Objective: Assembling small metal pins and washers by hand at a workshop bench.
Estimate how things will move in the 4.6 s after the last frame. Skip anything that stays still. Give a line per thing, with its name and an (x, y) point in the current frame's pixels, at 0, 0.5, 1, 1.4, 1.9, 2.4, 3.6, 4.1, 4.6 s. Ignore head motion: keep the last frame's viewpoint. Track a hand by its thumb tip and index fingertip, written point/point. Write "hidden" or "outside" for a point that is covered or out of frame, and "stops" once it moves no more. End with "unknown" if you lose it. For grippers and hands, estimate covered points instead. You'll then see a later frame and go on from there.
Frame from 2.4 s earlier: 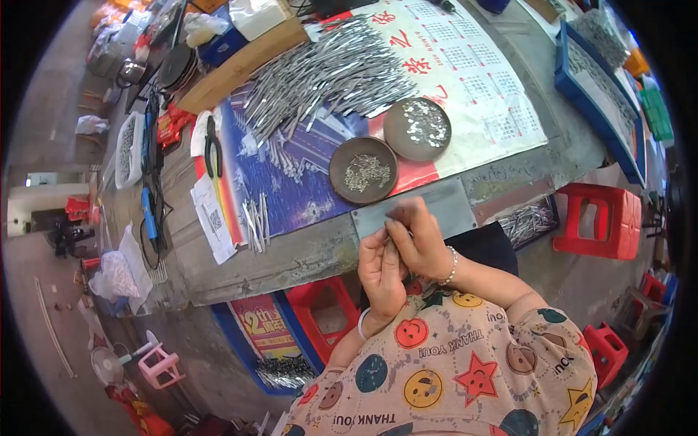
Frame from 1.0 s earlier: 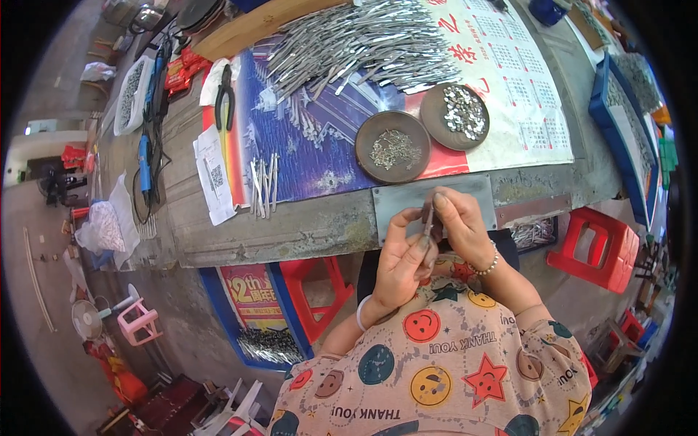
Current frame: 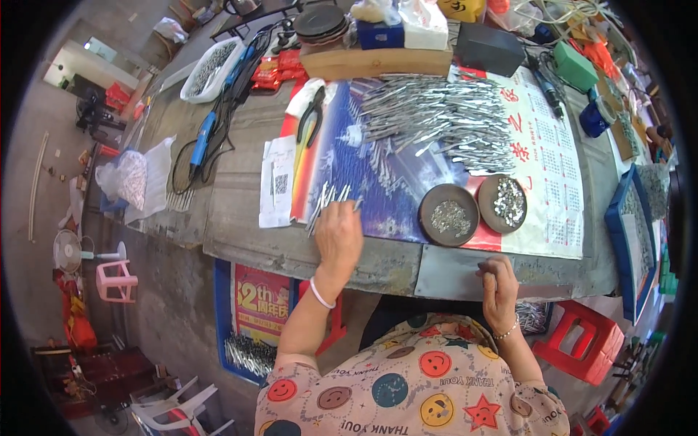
slim metal rod handle: hidden hidden (373, 138) (413, 229) (425, 274) (429, 275) (449, 289) (454, 305) (449, 303)
tiny metal pin: hidden hidden hidden hidden hidden (456, 217) (459, 281) (463, 296) (455, 298)
left hand: (357, 214)/(353, 205) (379, 150)/(378, 138) (374, 148)/(371, 142) (408, 242)/(413, 223) (420, 281)/(427, 274) (423, 285)/(428, 277) (446, 292)/(447, 282) (449, 309)/(453, 299) (446, 309)/(444, 298)
right hand: (487, 272)/(485, 268) (501, 280)/(502, 275) (498, 280)/(500, 277) (471, 246)/(475, 231) (457, 219)/(459, 215) (461, 221)/(464, 216) (462, 276)/(467, 269) (464, 288)/(461, 280) (460, 294)/(458, 287)

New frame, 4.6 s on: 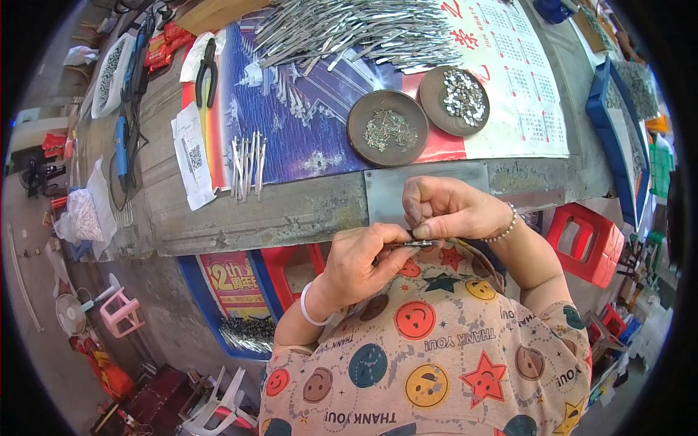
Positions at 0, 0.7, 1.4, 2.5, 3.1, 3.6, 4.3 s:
slim metal rod handle: (410, 244) (411, 243) (408, 231) (417, 217) (405, 216) (405, 204) (421, 201)
small shiny metal washer: hidden hidden hidden hidden hidden (450, 170) (427, 196)
left hand: (410, 250)/(403, 239) (411, 248)/(402, 240) (401, 236)/(402, 226) (410, 223)/(415, 212) (403, 222)/(408, 207) (405, 212)/(411, 196) (418, 213)/(423, 190)
right hand: (419, 233)/(417, 221) (417, 246)/(410, 234) (427, 241)/(436, 229) (432, 227)/(441, 216) (454, 137)/(458, 123) (454, 174)/(460, 169) (433, 210)/(440, 202)

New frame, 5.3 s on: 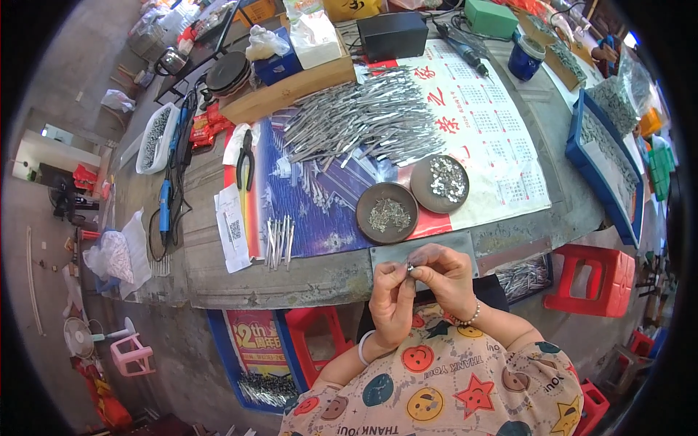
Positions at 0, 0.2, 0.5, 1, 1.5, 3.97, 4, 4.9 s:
slim metal rod handle: (408, 274) (405, 277) (408, 275) (417, 275) (415, 274) (440, 246) (440, 246) (427, 254)
left hand: (412, 283)/(409, 271) (409, 287)/(404, 275) (411, 284)/(409, 272) (421, 284)/(419, 275) (418, 284)/(419, 268) (444, 255)/(454, 244) (443, 255)/(452, 244) (422, 261)/(432, 252)
right hand: (413, 272)/(417, 265) (409, 279)/(416, 272) (409, 269)/(417, 268) (416, 265)/(420, 268) (415, 267)/(422, 266) (484, 241)/(488, 240) (483, 241)/(487, 239) (473, 252)/(478, 250)

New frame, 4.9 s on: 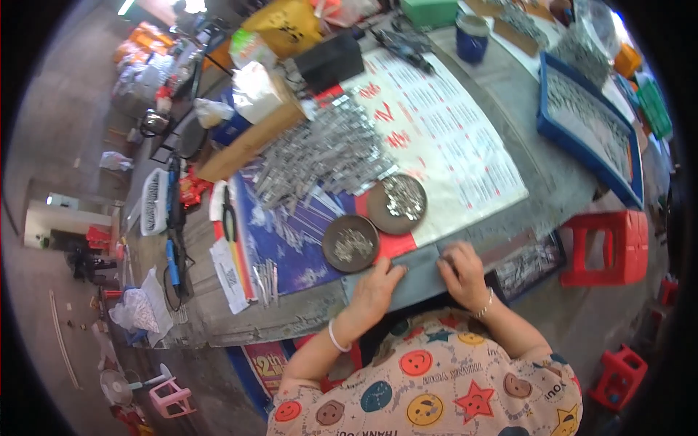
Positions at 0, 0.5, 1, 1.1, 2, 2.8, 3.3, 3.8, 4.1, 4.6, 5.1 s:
slim metal rod handle: (391, 275) (379, 283) (385, 285) (385, 286) (396, 290) (380, 287) (386, 286) (389, 279) (382, 274) (387, 307) (396, 337)
left hand: (394, 280)/(403, 270) (383, 290)/(380, 270) (387, 292)/(384, 276) (390, 292)/(385, 276) (396, 298)/(392, 279) (382, 296)/(378, 280) (387, 296)/(382, 278) (390, 286)/(382, 266) (389, 279)/(381, 259) (395, 312)/(386, 290) (397, 350)/(391, 330)
right hand: (442, 263)/(447, 261) (384, 278)/(389, 273) (383, 278)/(393, 276) (385, 276)/(395, 277) (393, 258)/(391, 264) (385, 281)/(390, 282) (389, 273)/(386, 281) (389, 267)/(393, 270) (385, 267)/(388, 262) (392, 299)/(393, 298) (415, 318)/(407, 332)

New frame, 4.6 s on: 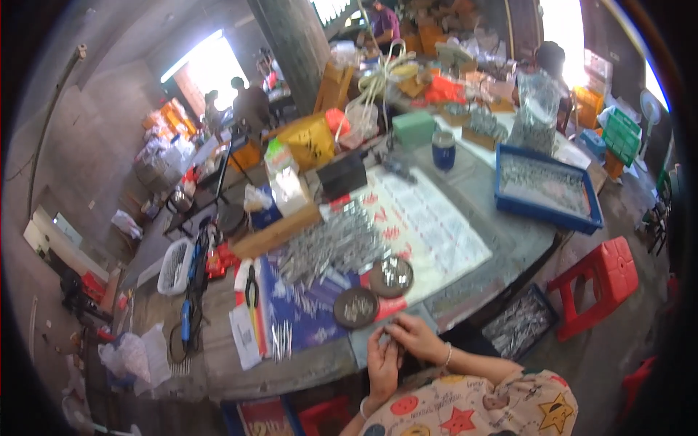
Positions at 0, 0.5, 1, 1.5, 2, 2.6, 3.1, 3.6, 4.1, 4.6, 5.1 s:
slim metal rod handle: (386, 339) (394, 355) (390, 371) (391, 379) (393, 374) (384, 340) (366, 323) (360, 314) (381, 313) (386, 324) (398, 335)
left hand: (393, 343)/(385, 328) (396, 366)/(389, 350) (393, 384)/(389, 372) (395, 383)/(389, 369) (396, 385)/(391, 369) (388, 349)/(385, 333) (370, 326)/(365, 314) (366, 317)/(360, 306) (384, 316)/(380, 303) (392, 327)/(385, 315) (402, 342)/(397, 330)
right hand: (389, 329)/(390, 332) (408, 335)/(403, 352) (393, 376)/(398, 372) (393, 371)/(397, 371) (395, 376)/(401, 371) (386, 328)/(390, 334) (366, 314)/(375, 315) (361, 305)/(368, 305) (382, 305)/(388, 304) (387, 315)/(393, 304) (398, 323)/(398, 320)

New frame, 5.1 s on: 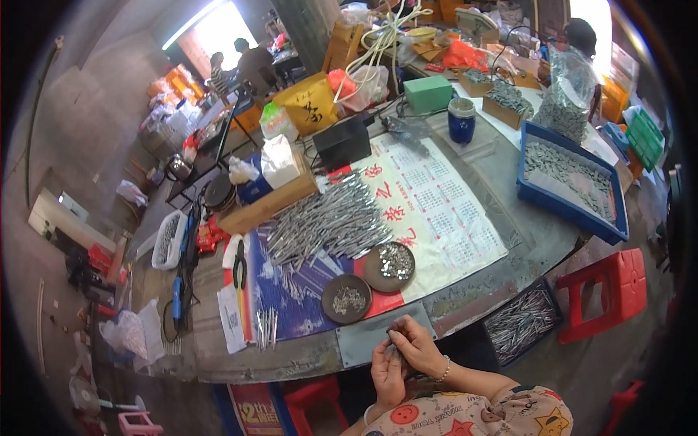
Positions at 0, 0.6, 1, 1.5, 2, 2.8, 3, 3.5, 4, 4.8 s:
slim metal rod handle: (392, 347) (392, 356) (395, 364) (392, 364) (396, 363) (399, 373) (402, 374) (397, 372) stops
left hand: (395, 354)/(391, 340) (399, 363)/(393, 351) (402, 368)/(397, 354) (399, 370)/(392, 353) (400, 370)/(393, 353) (402, 381)/(396, 368) (404, 382)/(400, 367) (402, 380)/(396, 363) (393, 374)/(390, 360) (399, 377)/(392, 362)
right hand: (392, 333)/(393, 330) (394, 352)/(401, 342) (396, 359)/(403, 348) (391, 359)/(397, 350) (394, 358)/(399, 350) (397, 371)/(406, 368) (401, 367)/(408, 367) (395, 368)/(401, 357) (405, 355)/(403, 359) (398, 365)/(403, 363)

